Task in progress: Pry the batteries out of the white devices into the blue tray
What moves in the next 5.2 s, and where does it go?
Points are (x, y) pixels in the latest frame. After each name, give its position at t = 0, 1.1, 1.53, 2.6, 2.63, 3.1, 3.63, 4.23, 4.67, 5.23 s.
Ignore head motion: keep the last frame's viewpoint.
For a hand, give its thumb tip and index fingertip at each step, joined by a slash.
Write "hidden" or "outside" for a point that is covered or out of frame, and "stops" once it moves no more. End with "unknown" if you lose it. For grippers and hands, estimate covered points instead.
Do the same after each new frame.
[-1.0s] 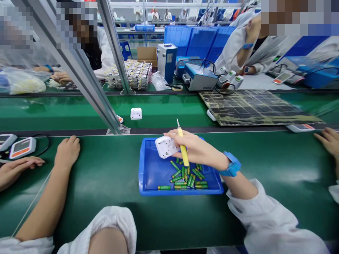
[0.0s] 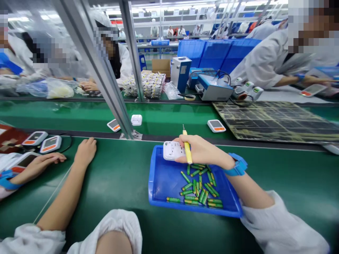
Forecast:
yellow pry tool: (187, 146) (159, 119) (153, 113) (204, 129) (203, 129) (201, 131) (202, 131) (202, 131) (202, 131) (225, 126)
white device with orange trim: (173, 150) (147, 119) (140, 115) stops
white device with orange trim: (114, 125) (114, 125) (114, 125) (114, 125) (114, 125) (114, 125) (114, 125) (114, 125) (169, 180) (184, 149)
left hand: (96, 146)/(98, 150) (111, 136)/(113, 131) unknown
right hand: (177, 161)/(180, 150) (157, 123)/(153, 125) (157, 119)/(155, 121) (201, 117)/(192, 132) (199, 119)/(190, 133) (194, 123)/(188, 137) (193, 124)/(188, 137) (194, 122)/(188, 137) (195, 123)/(188, 137) (226, 110)/(216, 121)

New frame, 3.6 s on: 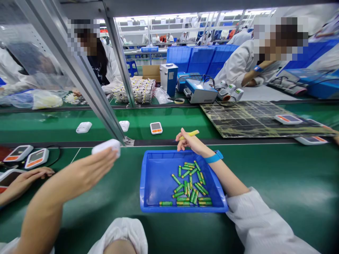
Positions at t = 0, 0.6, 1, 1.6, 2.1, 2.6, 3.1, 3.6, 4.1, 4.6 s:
yellow pry tool: (189, 135) (190, 135) (190, 135) (207, 129) (205, 164) (205, 176) (190, 189) (208, 157) (215, 168) (194, 156)
white device with orange trim: (106, 148) (106, 148) (168, 186) (186, 154) (173, 156) (171, 154) (172, 155) (173, 157) (172, 156) (171, 155)
left hand: (94, 173)/(111, 164) (147, 186)/(156, 186) (155, 183)/(169, 171) (180, 151)/(187, 148) (177, 154)/(178, 144) (178, 157)/(176, 149) unknown
right hand: (181, 128)/(177, 141) (182, 127)/(178, 141) (182, 128)/(178, 140) (207, 115)/(200, 125) (178, 161)/(190, 166) (180, 164)/(188, 173) (181, 170)/(187, 182) (187, 159)/(197, 164) (187, 163)/(198, 172) (181, 155)/(191, 159)

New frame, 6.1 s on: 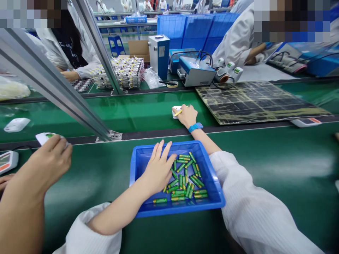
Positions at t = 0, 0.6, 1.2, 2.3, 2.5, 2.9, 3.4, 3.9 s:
yellow pry tool: (179, 111) (189, 115) (185, 115) (208, 162) (207, 162) (206, 168) (193, 170) (220, 171)
white device with orange trim: (177, 111) (167, 116) stops
white device with orange trim: (47, 139) (47, 139) hidden (167, 158) (171, 159) (165, 159) (167, 163) (166, 162)
left hand: (168, 168)/(176, 157) (174, 179)/(186, 170) unknown
right hand: (174, 109)/(182, 110) (186, 105)/(185, 112) (182, 107)/(182, 114) (188, 170)/(188, 169) (178, 159)/(182, 168) (173, 162)/(184, 175) (182, 161)/(189, 176) (186, 162)/(197, 176)

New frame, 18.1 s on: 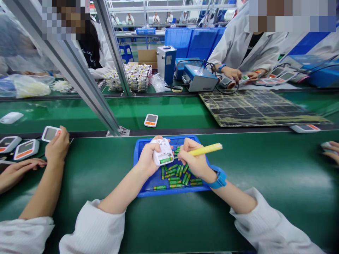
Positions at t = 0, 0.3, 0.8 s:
yellow pry tool: (202, 150) (201, 160) (198, 143)
right hand: (178, 153)/(187, 155) (177, 155)/(186, 161) (179, 146)/(188, 146)

